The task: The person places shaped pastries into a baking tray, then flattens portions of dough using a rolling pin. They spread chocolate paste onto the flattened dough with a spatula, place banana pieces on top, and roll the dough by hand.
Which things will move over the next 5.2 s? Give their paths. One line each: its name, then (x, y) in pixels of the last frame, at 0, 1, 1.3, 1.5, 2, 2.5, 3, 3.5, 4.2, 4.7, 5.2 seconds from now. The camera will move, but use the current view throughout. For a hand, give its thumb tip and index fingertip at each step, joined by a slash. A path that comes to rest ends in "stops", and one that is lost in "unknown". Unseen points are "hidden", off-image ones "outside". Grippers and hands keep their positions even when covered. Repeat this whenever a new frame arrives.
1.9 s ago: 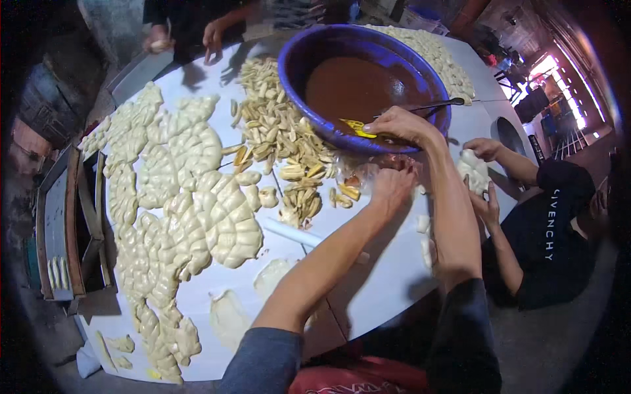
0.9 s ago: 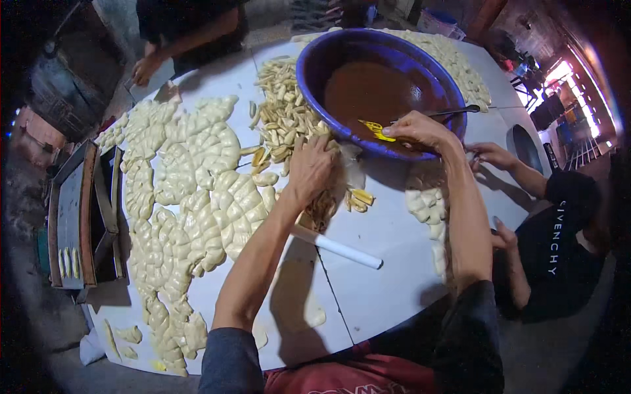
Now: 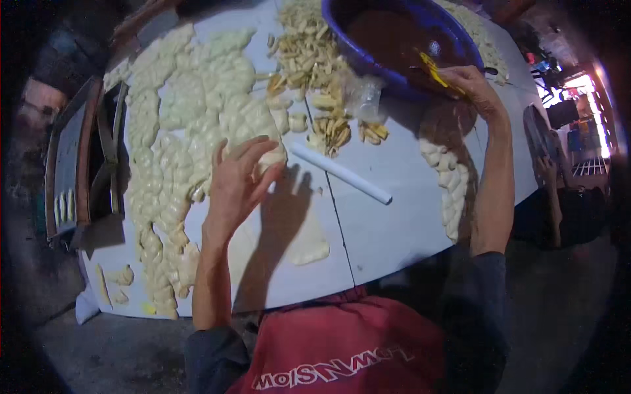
yellow spatula: (438, 75) (338, 228) (342, 236) (341, 233) (347, 238) (437, 73) (419, 77) (432, 79) (333, 215) (340, 223) (274, 263)
left hand: (278, 165)/(274, 143) (234, 269)/(219, 259) (236, 267)/(225, 258) (235, 269)/(224, 259) (236, 272)/(223, 263) (232, 280)/(212, 270) unknown
right hand: (444, 72)/(438, 76) (347, 233)/(349, 227) (352, 242)/(349, 229) (353, 241)/(351, 229) (355, 245)/(355, 232) (443, 78)/(443, 73) (427, 77)/(428, 82) (435, 76)/(432, 79) (342, 220)/(344, 209) (350, 225)/(353, 214) (284, 265)/(285, 255)

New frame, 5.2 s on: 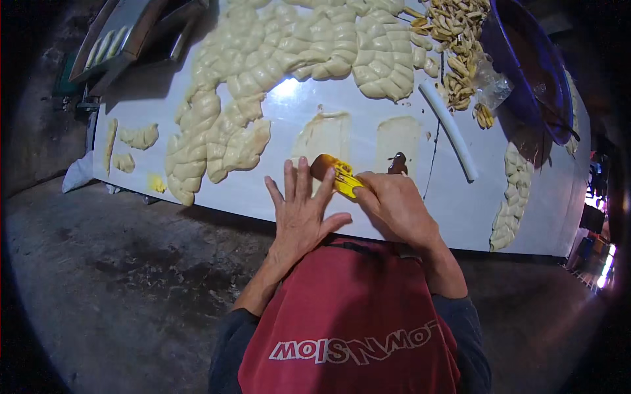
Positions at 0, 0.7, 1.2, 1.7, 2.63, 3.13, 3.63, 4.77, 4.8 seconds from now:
yellow spatula: (347, 183) (470, 114) (526, 100) (538, 103) (353, 174) (355, 164) (451, 128) (494, 97) (493, 98)
left hand: (348, 217)/(331, 169) (322, 212)/(305, 174) (311, 214)/(300, 188) (310, 211)/(300, 186) (336, 215)/(321, 175) (333, 213)/(318, 173) (308, 212)/(289, 176) (300, 215)/(293, 193) (301, 215)/(293, 193)
right hand: (362, 189)/(361, 180) (473, 126)/(463, 122) (524, 107)/(524, 103) (538, 108)/(534, 109) (375, 179)/(368, 172) (372, 178)/(370, 165) (445, 142)/(440, 136) (489, 109)/(493, 105) (489, 112)/(493, 109)

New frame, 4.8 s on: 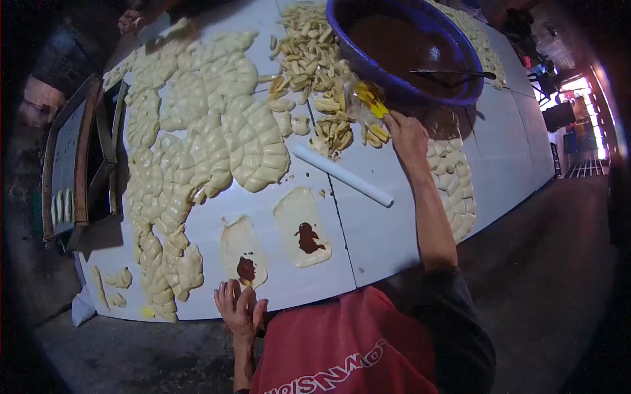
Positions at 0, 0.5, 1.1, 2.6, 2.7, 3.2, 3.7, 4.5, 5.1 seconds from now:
flattened dough piece: (302, 228) (302, 228) (302, 228) (299, 229) (297, 229) (297, 228) (297, 223) (297, 219) (297, 214)
banana slice: (380, 133) (380, 133) (382, 135) (309, 242) (308, 242) (311, 240) hidden hidden hidden
left hand: (262, 299)/(246, 285) (256, 297)/(240, 283) (254, 296)/(242, 280) (301, 265)/(301, 257) (302, 265)/(299, 258) (294, 257)/(290, 253) (295, 247)/(295, 232) (293, 236)/(287, 229) (283, 236)/(284, 227)
right hand: (384, 119)/(390, 112) (383, 137)/(384, 127) (382, 140)/(385, 135) (320, 244)/(314, 235) (320, 245)/(315, 235) (331, 243)/(329, 235) (322, 240)/(317, 228) (314, 229)/(320, 221) (322, 216)/(321, 209)

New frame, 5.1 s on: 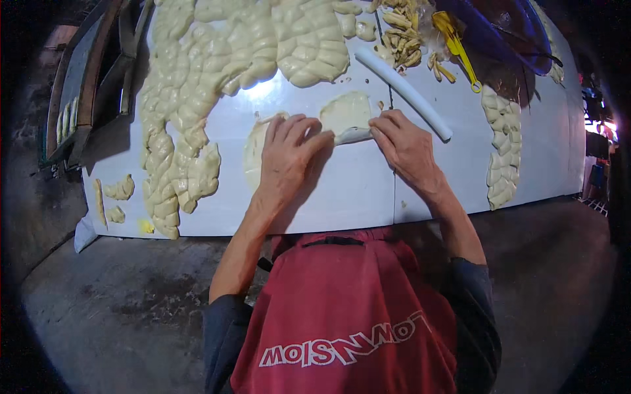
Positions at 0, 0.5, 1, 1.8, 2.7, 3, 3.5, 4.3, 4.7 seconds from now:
flattened dough piece: (349, 123) (346, 124) (347, 119) (346, 107) (345, 93) (362, 141) stops
flattened dough piece: (256, 152) (256, 152) (256, 152) (256, 152) (256, 152) (256, 152) (256, 152) (256, 167) (254, 166)
banana slice: (447, 73) (447, 73) (447, 73) (447, 73) (447, 73) (447, 73) (443, 73) (283, 182) (282, 182)
left hand: (325, 147)/(329, 135) (349, 145)/(332, 90) (330, 139)/(331, 129) (327, 124)/(333, 108) (330, 103)/(330, 95) (335, 147)/(341, 137) (305, 172)/(304, 147) (268, 208)/(263, 198) (274, 207)/(272, 198)
right hand: (374, 134)/(374, 126) (358, 142)/(358, 97) (366, 131)/(367, 123) (366, 124)/(362, 102) (360, 101)/(356, 87) (379, 145)/(374, 131) (450, 78)/(452, 72) (303, 185)/(301, 176) (299, 188)/(298, 178)

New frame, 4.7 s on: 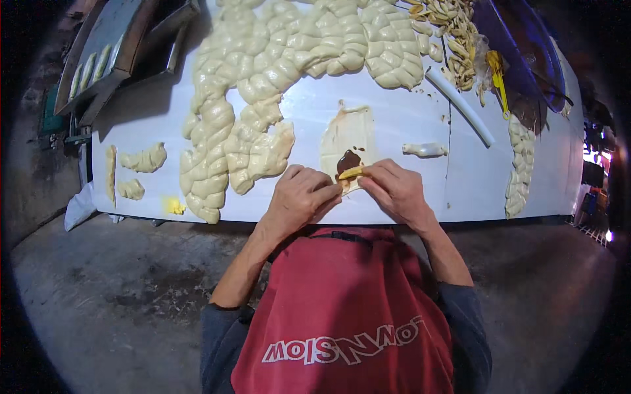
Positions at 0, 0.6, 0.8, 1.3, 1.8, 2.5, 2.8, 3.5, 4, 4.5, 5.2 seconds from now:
flattened dough piece: (348, 151) (356, 145) (355, 144) (358, 146) (357, 142) (355, 136) (354, 135) (357, 128) (360, 121) (360, 119) (357, 117)
left hand: (335, 197)/(339, 188) (324, 164)/(320, 160) (318, 160)/(317, 153) (314, 159)/(325, 145) (340, 162)/(338, 153) (325, 144)/(325, 138) (334, 158)/(335, 147) (354, 154)/(343, 98) (330, 157)/(335, 139) (331, 156)/(333, 141) (336, 151)/(338, 135)
right hand: (365, 182)/(366, 172) (381, 166)/(382, 156) (379, 161)/(373, 150) (367, 170)/(363, 156) (366, 156)/(371, 150) (368, 145)/(370, 139) (366, 157)/(366, 145) (364, 147)/(363, 106) (381, 148)/(382, 137) (381, 152)/(379, 134) (368, 146)/(371, 133)

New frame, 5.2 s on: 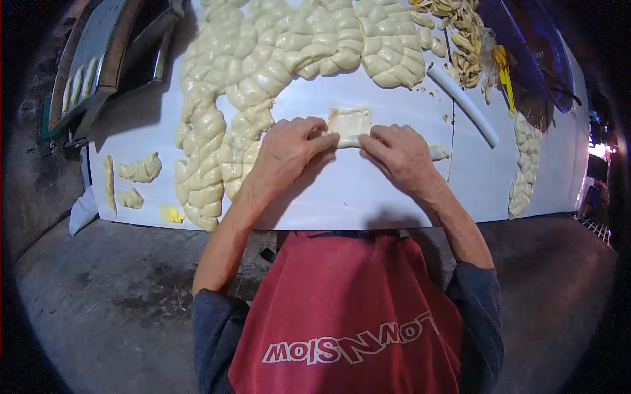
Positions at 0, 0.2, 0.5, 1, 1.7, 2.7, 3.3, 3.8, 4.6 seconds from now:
flattened dough piece: (438, 153) (438, 153) (438, 153) (438, 153) (438, 153) (438, 153) (445, 158) (451, 157) (444, 154)
flattened dough piece: (349, 132) (352, 126) (352, 121) (348, 113) (349, 104) (396, 105) (425, 140) stops
left hand: (333, 156)/(334, 138) (334, 143)/(334, 127) (332, 129)/(333, 114) (326, 116)/(329, 103) (339, 106)/(336, 94) (371, 110)/(369, 100) (409, 155)/(412, 135) (414, 159)/(421, 135) (404, 147)/(406, 140)
right hand: (366, 149)/(369, 136) (368, 140)/(370, 122) (367, 135)/(370, 121) (369, 118)/(367, 102) (364, 106)/(366, 95) (414, 113)/(413, 98) (440, 155)/(441, 137) (434, 157)/(436, 136) (441, 154)/(438, 136)

